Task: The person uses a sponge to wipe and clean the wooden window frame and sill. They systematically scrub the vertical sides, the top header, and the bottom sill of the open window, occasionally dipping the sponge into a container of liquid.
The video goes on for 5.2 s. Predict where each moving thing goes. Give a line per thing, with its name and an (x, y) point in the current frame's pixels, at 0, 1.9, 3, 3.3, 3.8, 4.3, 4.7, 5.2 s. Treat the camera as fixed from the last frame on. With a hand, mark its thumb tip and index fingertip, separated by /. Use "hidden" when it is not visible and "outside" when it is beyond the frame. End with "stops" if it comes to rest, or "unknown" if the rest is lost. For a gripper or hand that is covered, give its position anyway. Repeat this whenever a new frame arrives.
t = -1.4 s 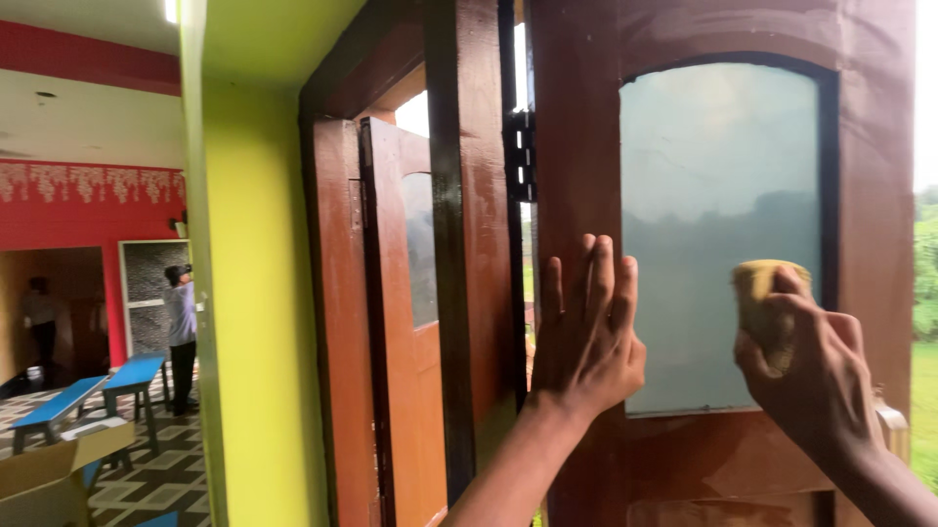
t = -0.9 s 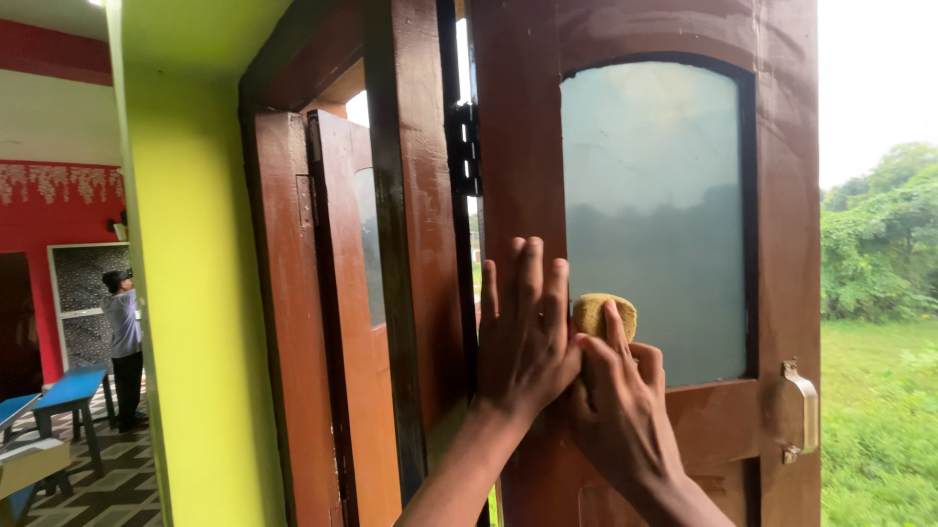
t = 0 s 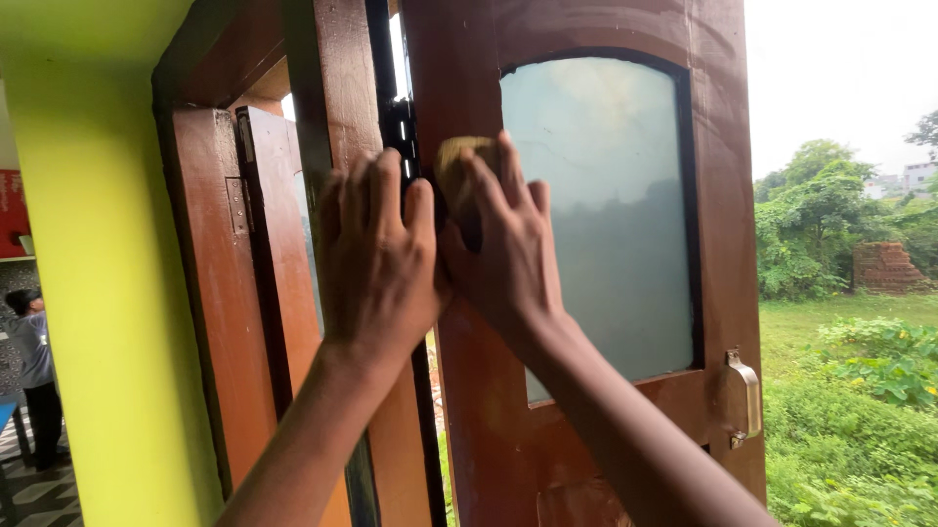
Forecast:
yellow sponge: (466, 170) hidden (327, 201) (358, 291) (410, 401) hidden hidden hidden
left hand: (425, 247)/(416, 179) (285, 70)/(269, 47) (296, 286)/(277, 191) (347, 386)/(319, 288) (390, 473)/(388, 412) outside outside outside

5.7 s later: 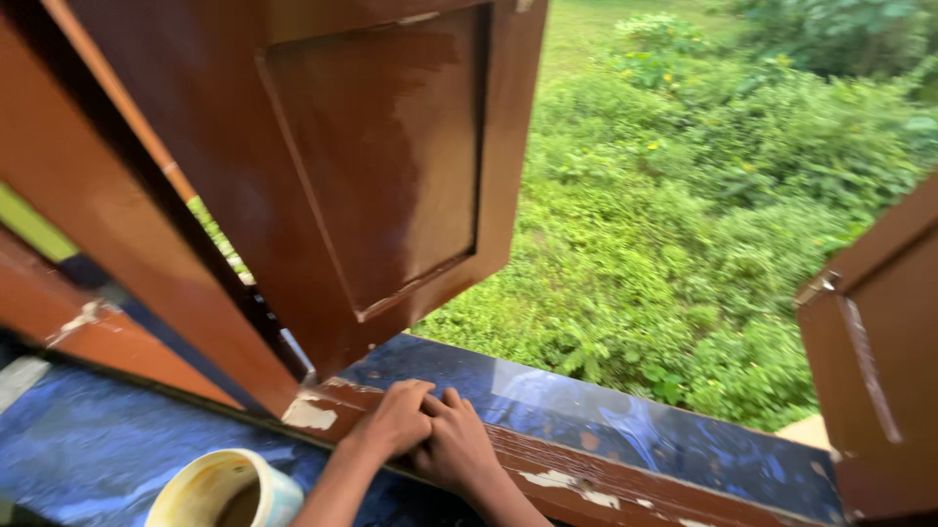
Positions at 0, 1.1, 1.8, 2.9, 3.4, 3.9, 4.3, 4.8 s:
yellow sponge: hidden (537, 427) (660, 456) outside hidden hidden hidden hidden
left hand: (419, 409)/(428, 380) (504, 393)/(493, 368) (508, 395)/(489, 363) (588, 352)/(595, 306) unknown
right hand: (407, 446)/(410, 423) (529, 444)/(547, 425) (657, 461)/(666, 458) outside unknown

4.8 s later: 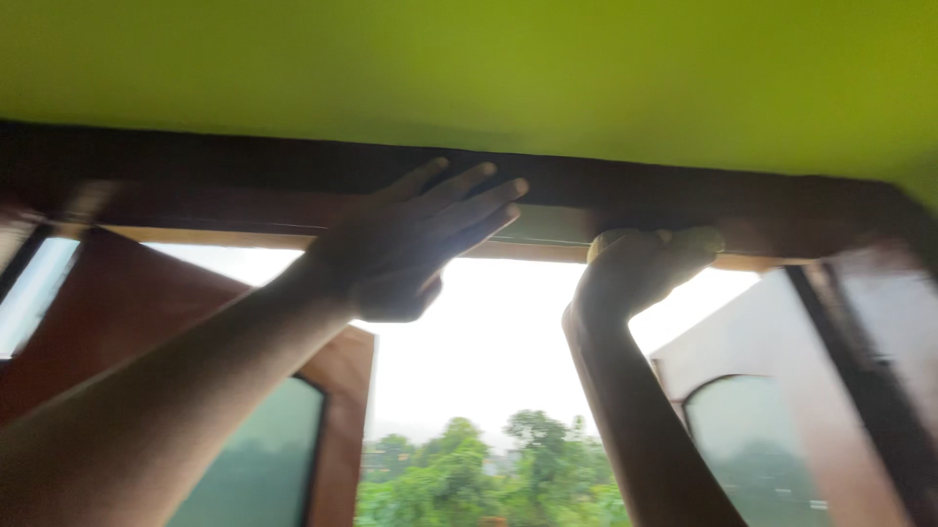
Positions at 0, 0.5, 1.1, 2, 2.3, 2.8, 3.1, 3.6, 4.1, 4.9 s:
yellow sponge: hidden hidden (93, 188) outside (16, 299) (22, 491) (131, 386) (70, 477) outside outside
left hand: (429, 252)/(504, 203) (271, 249)/(326, 173) (57, 205)/(1, 107) outside outside outside outside outside outside outside
right hand: (688, 235)/(685, 217) (527, 228)/(569, 236) (88, 217)/(126, 187) outside (37, 354)/(36, 287) outside/(27, 456) (127, 456)/(119, 405) outside/(63, 476) outside outside

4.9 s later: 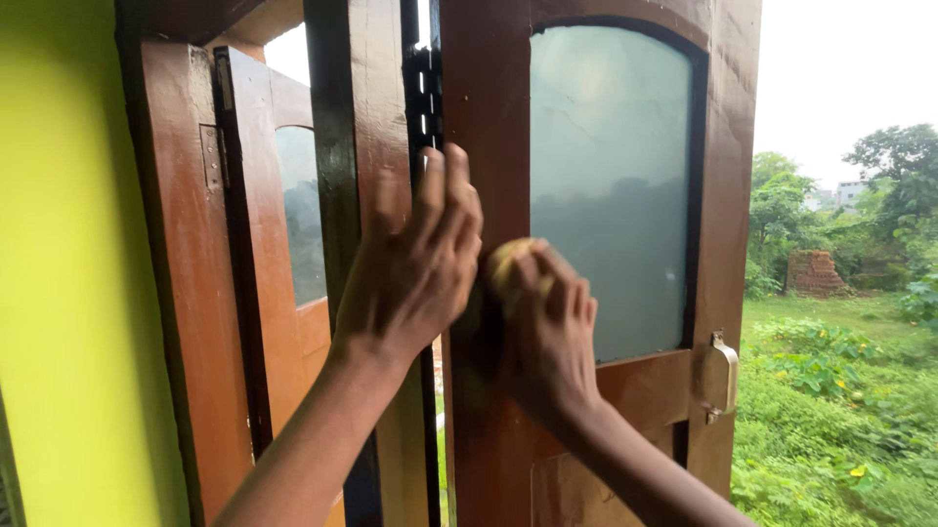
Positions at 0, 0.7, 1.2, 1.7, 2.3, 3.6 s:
yellow sponge: (514, 268) (493, 404) (609, 384) (556, 379) (551, 422) outside
left hand: (462, 236)/(456, 181) (457, 294)/(474, 265) (458, 297)/(442, 318) (471, 384)/(483, 342) (474, 446)/(492, 397) outside
right hand: (506, 317)/(524, 257) (526, 446)/(507, 412) (586, 411)/(609, 376) (546, 446)/(550, 393) (556, 493)/(540, 447) outside

